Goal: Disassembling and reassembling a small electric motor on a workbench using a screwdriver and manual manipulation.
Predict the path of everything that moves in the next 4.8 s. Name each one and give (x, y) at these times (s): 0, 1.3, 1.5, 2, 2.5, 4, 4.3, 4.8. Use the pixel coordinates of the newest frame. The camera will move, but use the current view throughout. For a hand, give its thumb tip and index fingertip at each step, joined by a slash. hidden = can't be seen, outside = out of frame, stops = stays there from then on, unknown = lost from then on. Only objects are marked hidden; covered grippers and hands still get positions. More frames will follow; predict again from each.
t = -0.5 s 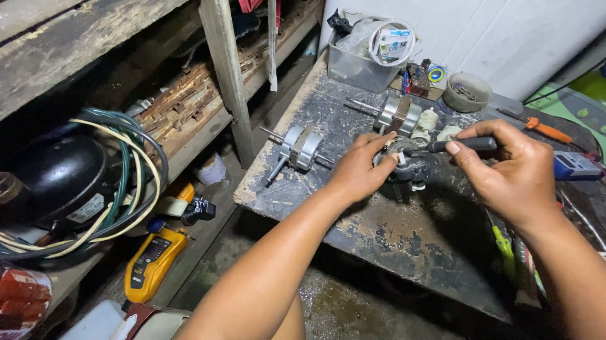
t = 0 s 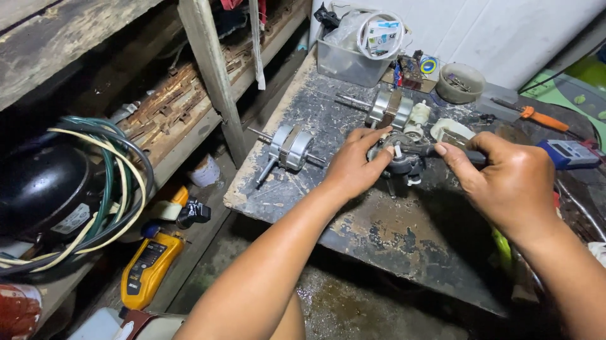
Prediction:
small electric motor with black gearbox: (397, 158) (396, 157) (395, 156) (399, 156) (398, 157) (397, 158) (398, 157) (408, 171)
black-handled screwdriver: (440, 151) (428, 157) (431, 153) (440, 153) (433, 153) (440, 150) (438, 152) (468, 173)
left hand: (392, 149)/(390, 126) (392, 148)/(391, 128) (391, 148)/(390, 128) (393, 147)/(391, 129) (394, 147)/(391, 129) (393, 149)/(391, 129) (394, 152)/(392, 131) (420, 155)/(407, 150)
right hand: (441, 148)/(474, 168) (417, 166)/(446, 176) (426, 158)/(447, 154) (437, 158)/(453, 151) (428, 168)/(436, 155) (446, 157)/(448, 148) (438, 161)/(437, 151) (467, 179)/(462, 169)

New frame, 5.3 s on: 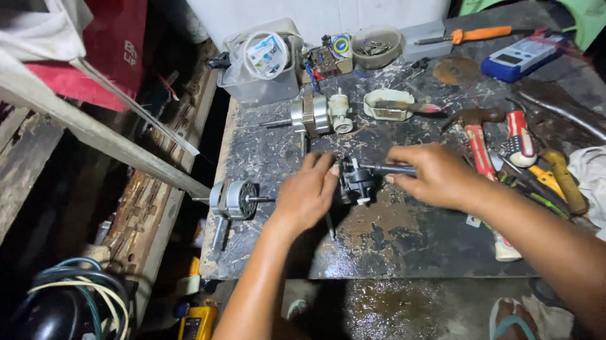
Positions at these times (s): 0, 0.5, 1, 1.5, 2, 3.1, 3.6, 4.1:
small electric motor with black gearbox: (345, 182) (350, 175) (344, 176) (347, 186) (340, 188) (334, 185) (331, 186) (327, 186)
black-handled screwdriver: (387, 168) (394, 166) (391, 165) (389, 162) (406, 177) (379, 194) (370, 190) (378, 192)
left hand: (334, 169)/(338, 159) (354, 177)/(338, 141) (346, 171)/(327, 135) (351, 186)/(335, 162) (341, 198)/(329, 162) (334, 201)/(320, 161) (331, 200)/(316, 159) (323, 200)/(310, 162)
right hand: (396, 178)/(384, 167) (394, 172)/(382, 159) (392, 165)/(388, 172) (393, 173)/(384, 154) (409, 193)/(401, 178) (383, 199)/(378, 188) (378, 194)/(374, 185) (378, 199)/(375, 184)

